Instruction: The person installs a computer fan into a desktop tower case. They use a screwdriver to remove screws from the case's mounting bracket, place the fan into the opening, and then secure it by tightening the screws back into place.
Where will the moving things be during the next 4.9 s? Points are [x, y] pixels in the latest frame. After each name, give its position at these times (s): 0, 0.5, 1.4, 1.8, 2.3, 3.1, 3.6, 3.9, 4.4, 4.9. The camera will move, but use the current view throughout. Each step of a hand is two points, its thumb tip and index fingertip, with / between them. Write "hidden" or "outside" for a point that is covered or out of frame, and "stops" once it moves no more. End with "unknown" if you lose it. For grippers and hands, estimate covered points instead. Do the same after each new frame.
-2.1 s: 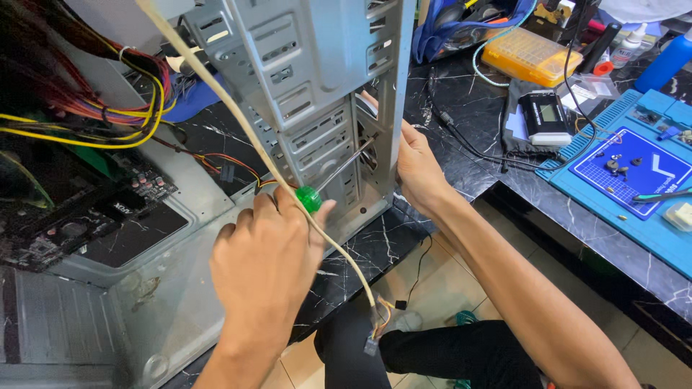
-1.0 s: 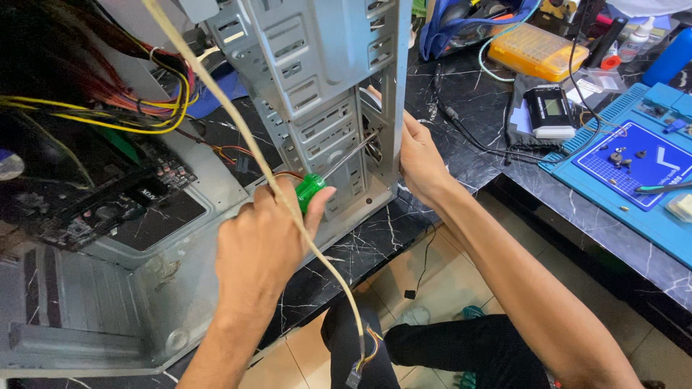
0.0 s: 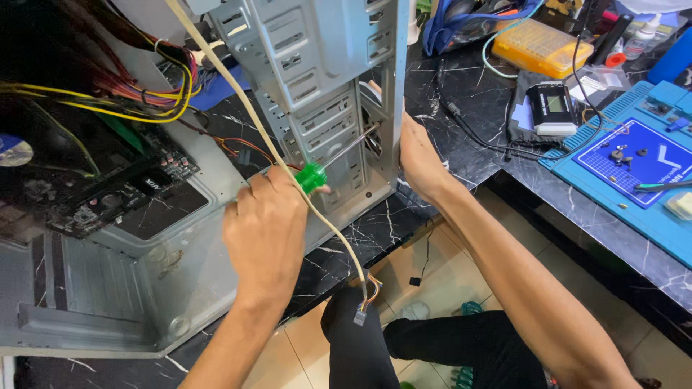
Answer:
green-handled screwdriver: [313, 175] [316, 180] [321, 188] [322, 190] [315, 180] [317, 172] [311, 178] [318, 180] stops
left hand: [283, 173]/[280, 201] [306, 197]/[294, 190] [322, 219]/[306, 197] [324, 173]/[314, 230] [338, 194]/[291, 194] [324, 189]/[293, 174] [326, 182]/[327, 210] [334, 194]/[312, 203] [331, 199]/[308, 197] [334, 189]/[308, 201]
right hand: [395, 111]/[373, 89] [398, 106]/[371, 91] [396, 109]/[372, 92] [394, 101]/[363, 104] [388, 99]/[357, 108] [385, 96]/[356, 104] [389, 109]/[368, 92] [387, 112]/[369, 92] [383, 102]/[361, 112] [384, 112]/[368, 91]

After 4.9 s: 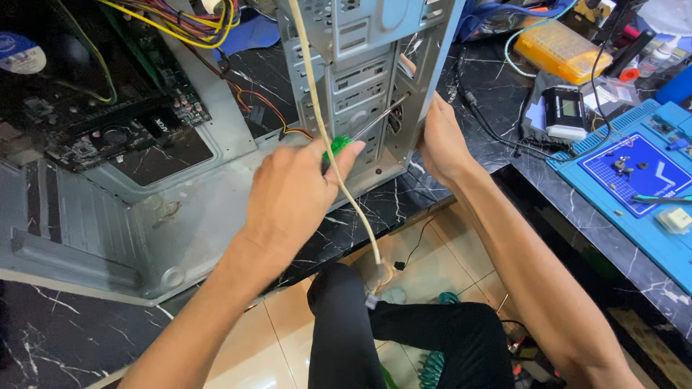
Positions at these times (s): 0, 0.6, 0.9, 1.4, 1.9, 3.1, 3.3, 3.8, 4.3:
green-handled screwdriver: [341, 146] [341, 141] [345, 143] [342, 142] [272, 211] outside outside outside outside
left hand: [360, 156]/[327, 166] [361, 152]/[341, 163] [360, 158]/[330, 169] [347, 163]/[319, 145] [288, 226]/[254, 226] [637, 240]/[646, 274] [633, 155]/[654, 146] [614, 149]/[615, 153] [690, 211]/outside
right hand: [420, 83]/[401, 62] [422, 83]/[400, 62] [418, 74]/[388, 78] [419, 76]/[393, 70] [421, 81]/[401, 59] outside/[665, 265] outside outside outside/[686, 258]

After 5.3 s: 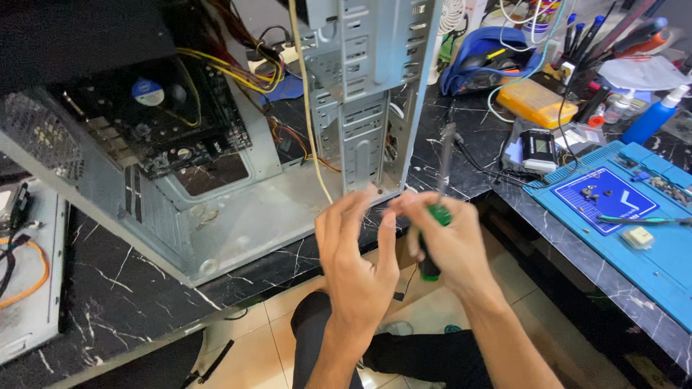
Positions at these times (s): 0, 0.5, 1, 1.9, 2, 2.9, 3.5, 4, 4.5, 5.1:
green-handled screwdriver: [440, 211] [466, 102] [432, 162] [411, 84] [412, 74] [346, 266] [388, 242] [476, 164] [502, 118] [490, 231]
gray desktop tower case: [232, 124] [232, 124] [234, 122] [252, 114] [254, 110] [246, 115] [261, 130] [351, 114] [371, 95] [374, 108]
left hand: [389, 220]/[375, 196] [240, 227]/[126, 280] [98, 163]/[91, 148] [161, 200]/[174, 189] [173, 208]/[192, 197] [166, 219]/[215, 230] [199, 217]/[233, 240] [366, 202]/[361, 202] [450, 181]/[422, 175] [223, 158]/[207, 134]
right hand: [406, 203]/[394, 216] [449, 79]/[435, 97] [421, 133]/[405, 146] [395, 51]/[387, 66] [388, 49]/[387, 62] [347, 236]/[337, 237] [393, 211]/[380, 211] [481, 137]/[468, 141] [508, 85]/[495, 97] [484, 201]/[468, 203]

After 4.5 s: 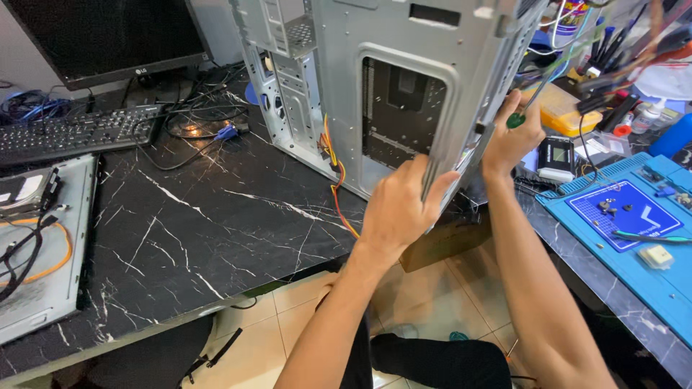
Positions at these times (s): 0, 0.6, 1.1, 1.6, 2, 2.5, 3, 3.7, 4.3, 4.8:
green-handled screwdriver: [517, 119] [495, 234] [386, 242] [405, 202] [442, 196] [379, 218] [355, 234] [388, 268] [409, 271] [422, 279]
gray desktop tower case: [384, 92] [384, 105] [400, 117] [397, 110] [389, 118] [370, 132] stops
small screw: hidden hidden hidden hidden hidden hidden [320, 226] [324, 238] [346, 247] [362, 255]
left hand: [455, 181]/[429, 174] [236, 150]/[222, 127] [280, 131]/[268, 108] [269, 141]/[260, 123] [267, 173]/[250, 154] [317, 208]/[315, 192] [314, 233]/[317, 229] [322, 243]/[326, 240] [342, 254]/[347, 250] [360, 262]/[365, 259]
right hand: [524, 85]/[510, 97] [491, 203]/[475, 205] [359, 231]/[353, 238] [381, 199]/[374, 196] [413, 196]/[407, 194] [349, 216]/[339, 221] [324, 233]/[319, 251] [372, 266]/[359, 281] [391, 271]/[382, 285] [402, 280]/[396, 295]

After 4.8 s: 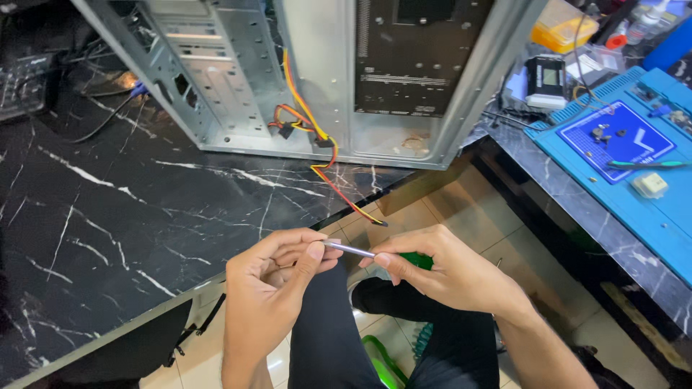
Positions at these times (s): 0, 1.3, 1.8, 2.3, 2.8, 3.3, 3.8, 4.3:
green-handled screwdriver: [400, 258] [355, 272] [292, 264] [351, 270] [447, 268] [435, 269] [426, 270] [407, 272]
small screw: [324, 242] [292, 232] [220, 224] [314, 207] [398, 192] [385, 197] [374, 203] [351, 208]
black cable with plug: hidden hidden hidden hidden [477, 107] [477, 68] [469, 42] outside
left hand: [322, 253]/[329, 245] [293, 243]/[314, 224] [214, 244]/[239, 216] [329, 232]/[353, 231] [420, 222]/[434, 227] [404, 228]/[411, 231] [398, 232]/[408, 240] [376, 238]/[386, 241]
right hand: [377, 265]/[371, 277] [340, 266]/[353, 294] [282, 260]/[294, 284] [503, 146]/[493, 157] [473, 103]/[473, 113] [463, 58]/[475, 66] [465, 43]/[454, 51] outside

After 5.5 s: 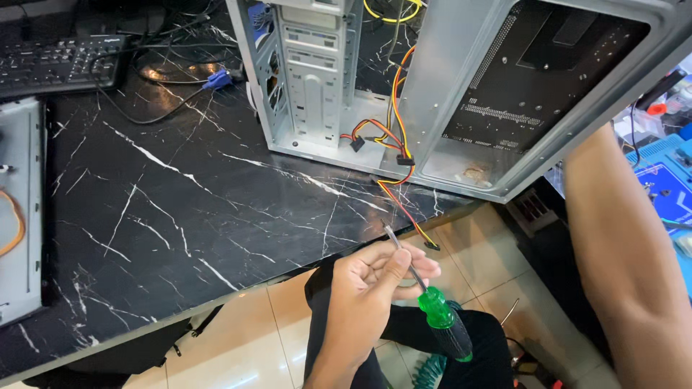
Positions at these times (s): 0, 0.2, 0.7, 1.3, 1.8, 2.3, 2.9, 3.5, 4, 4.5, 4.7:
green-handled screwdriver: [430, 299] [424, 302] [416, 253] [401, 202] [345, 156] [336, 151] [337, 151] [339, 151] [335, 155] stops
small screw: [387, 227] [377, 231] [349, 184] [326, 132] [286, 120] [286, 115] [292, 112] [295, 110] [283, 119] stops
left hand: [407, 254]/[425, 264] [399, 257]/[417, 263] [381, 211]/[391, 209] [296, 152]/[312, 158] [284, 131]/[236, 93] [278, 137]/[267, 105] [276, 137]/[274, 115] [276, 140]/[274, 112] [279, 137]/[263, 107] stops
right hand: [601, 51]/[536, 54] [635, 81]/[611, 83] [470, 233]/[466, 223] [403, 225]/[402, 193] [348, 172]/[348, 147] [339, 167]/[339, 146] [342, 165]/[342, 145] [343, 163]/[344, 145] [341, 166]/[341, 148] stops

